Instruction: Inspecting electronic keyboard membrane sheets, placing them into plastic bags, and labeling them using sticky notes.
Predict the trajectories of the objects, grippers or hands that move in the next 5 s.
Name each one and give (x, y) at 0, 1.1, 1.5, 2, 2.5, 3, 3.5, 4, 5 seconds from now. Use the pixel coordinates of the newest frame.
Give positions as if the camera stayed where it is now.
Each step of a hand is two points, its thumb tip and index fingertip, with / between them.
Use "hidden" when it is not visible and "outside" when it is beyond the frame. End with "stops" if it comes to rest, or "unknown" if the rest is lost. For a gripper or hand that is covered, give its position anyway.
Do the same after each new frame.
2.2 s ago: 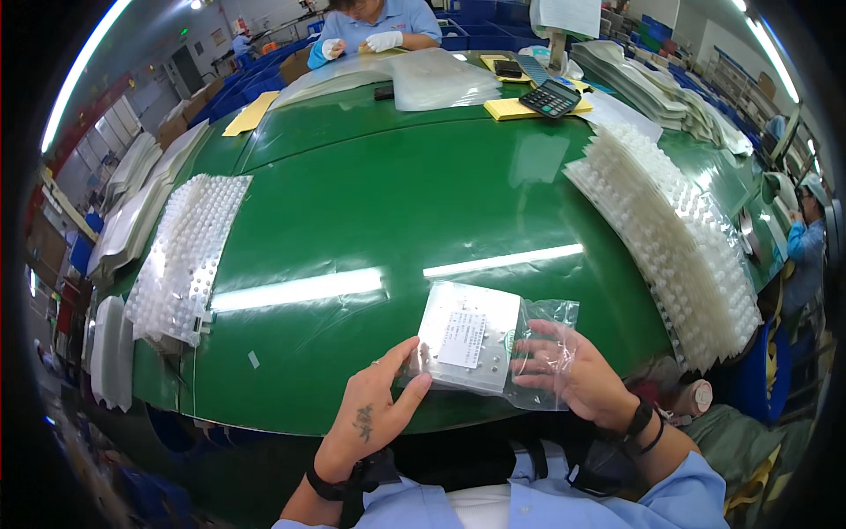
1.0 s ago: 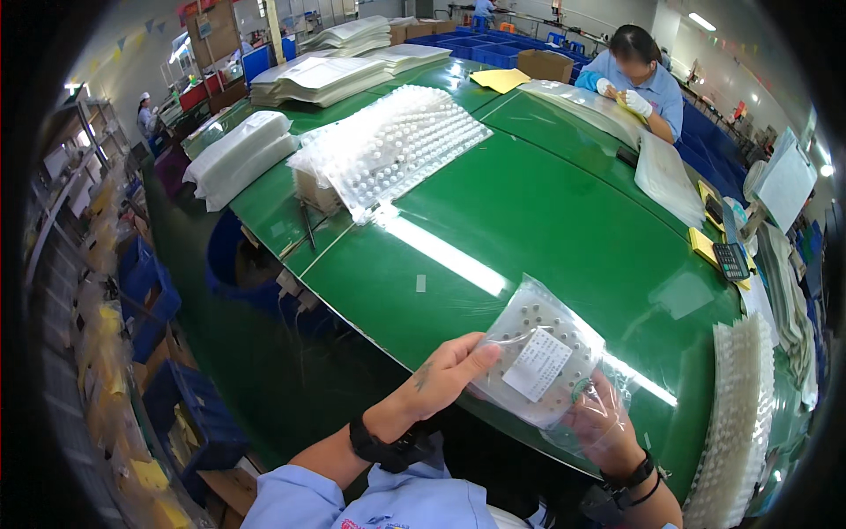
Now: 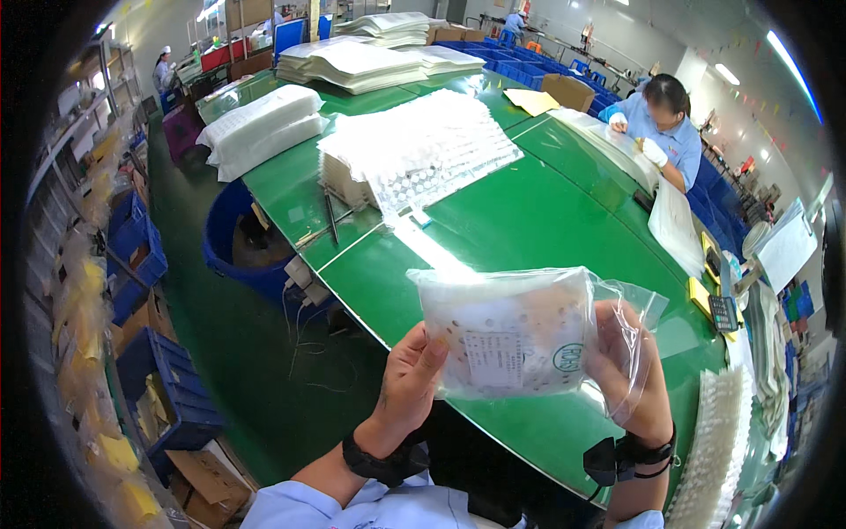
clear plastic bag with white label: (522, 335) (479, 334) (426, 285) (371, 268) (377, 263) (349, 259) stops
stack of metal dome sticker sheets: (518, 333) (497, 339) (523, 336) (563, 391) (563, 398) (580, 396) (572, 402) (583, 402) (568, 376)
left hand: (435, 340)/(460, 321) (405, 314)/(415, 308) (344, 255)/(356, 258) (329, 226)/(323, 223) (420, 310)/(400, 248) (515, 384)/(515, 323) (562, 413)/(560, 388) (559, 370)/(556, 370) (555, 396)/(550, 385)
right hand: (581, 355)/(581, 313) (528, 359)/(543, 310) (570, 346)/(589, 305) (597, 388)/(599, 365) (596, 399)/(602, 373) (593, 421)/(620, 387) (571, 431)/(601, 398) (608, 431)/(597, 406) (598, 444)/(586, 416)

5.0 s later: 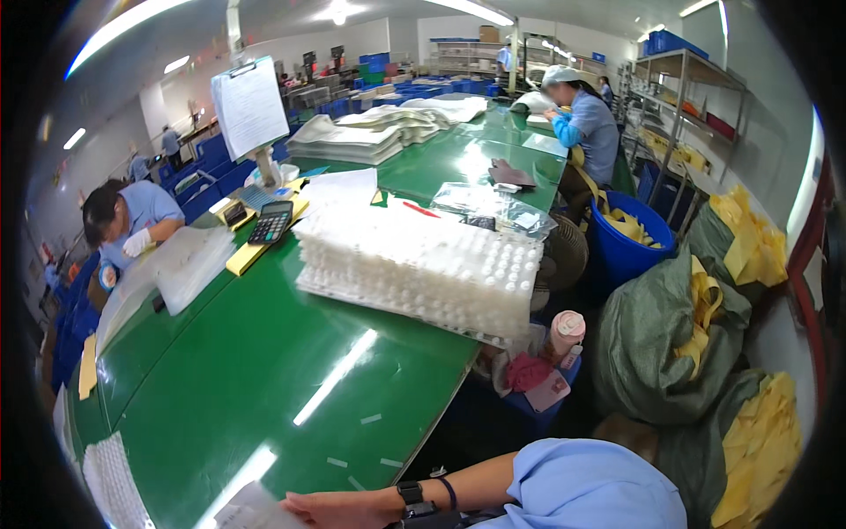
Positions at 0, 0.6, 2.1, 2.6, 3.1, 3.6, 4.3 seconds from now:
stack of metal dome sticker sheets: (254, 510) outside outside outside outside outside outside
stack of keyboard membrane sheets: (115, 483) (115, 483) (115, 483) (136, 520) (152, 469) (156, 463) (149, 477)
left hand: outside/(268, 520) outside unknown
right hand: (298, 519)/(272, 525) outside outside outside (203, 511)/(162, 471) (196, 470)/(178, 457) (154, 472)/(138, 461)

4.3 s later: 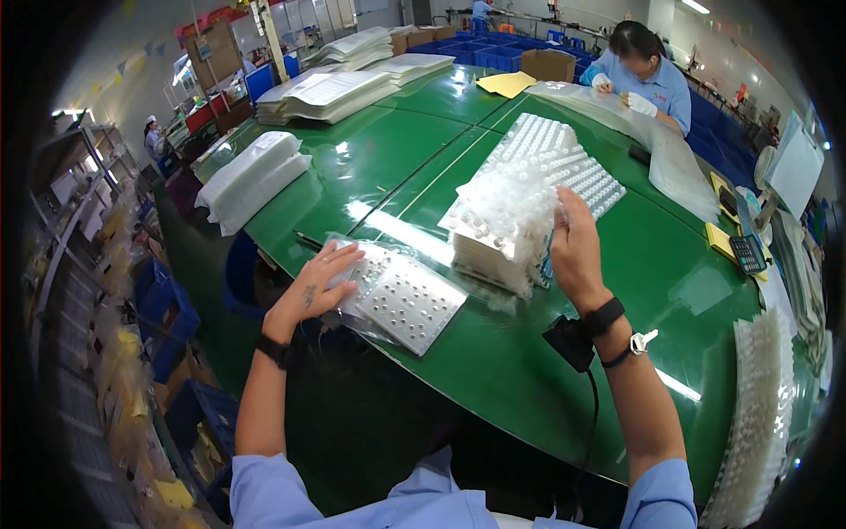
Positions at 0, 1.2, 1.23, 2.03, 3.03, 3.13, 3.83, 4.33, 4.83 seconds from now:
clear plastic bag with white label: (357, 278) (371, 263) stops
stack of metal dome sticker sheets: (411, 304) (432, 307) (432, 307) (432, 307) (445, 299) (435, 301) stops
keyboard membrane sheet with white domes: hidden (670, 289) (687, 287) (625, 349) (621, 334) stops
keyboard membrane sheet with white domes: hidden (684, 299) (700, 298) (666, 368) (677, 350) (677, 348) (671, 374) stops
left hand: (352, 290)/(361, 256) (542, 408)/(570, 364) (537, 411)/(567, 370) (568, 448)/(595, 421) (436, 339)/(428, 301) (424, 344)/(424, 313) (571, 429)/(581, 422) (622, 477)/(647, 458) (615, 484)/(626, 471)
right hand: (553, 217)/(552, 191) (695, 363)/(694, 349) (719, 358)/(716, 347) (624, 452)/(636, 424) (621, 472)/(637, 438) (630, 468)/(647, 436) (649, 468)/(640, 445) (641, 495)/(652, 470) (642, 498)/(651, 483)

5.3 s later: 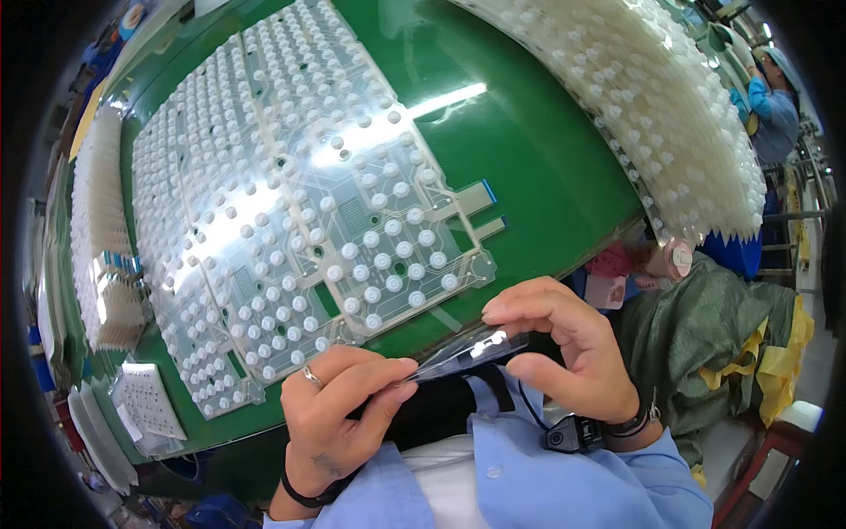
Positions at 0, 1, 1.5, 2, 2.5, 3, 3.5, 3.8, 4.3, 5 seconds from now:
clear sheet of metal dome stickers: (463, 354) (465, 361) (470, 371) (469, 371) (467, 369) (469, 368) (453, 370) (494, 360) stops
left hand: (410, 384)/(408, 366) (406, 381)/(400, 370) (420, 402)/(411, 385) (420, 402)/(413, 391) (419, 402)/(412, 390) (414, 400)/(404, 383) (403, 389)/(392, 384) (448, 383)/(439, 373) stops
right hand: (506, 364)/(493, 317) (549, 303)/(545, 285) (476, 214)/(475, 212) (477, 219)/(472, 214) (474, 218)/(469, 212) (494, 227)/(496, 165) (512, 376)/(503, 359) (521, 280)/(517, 270) (506, 269)/(499, 263) (514, 278)/(496, 260)

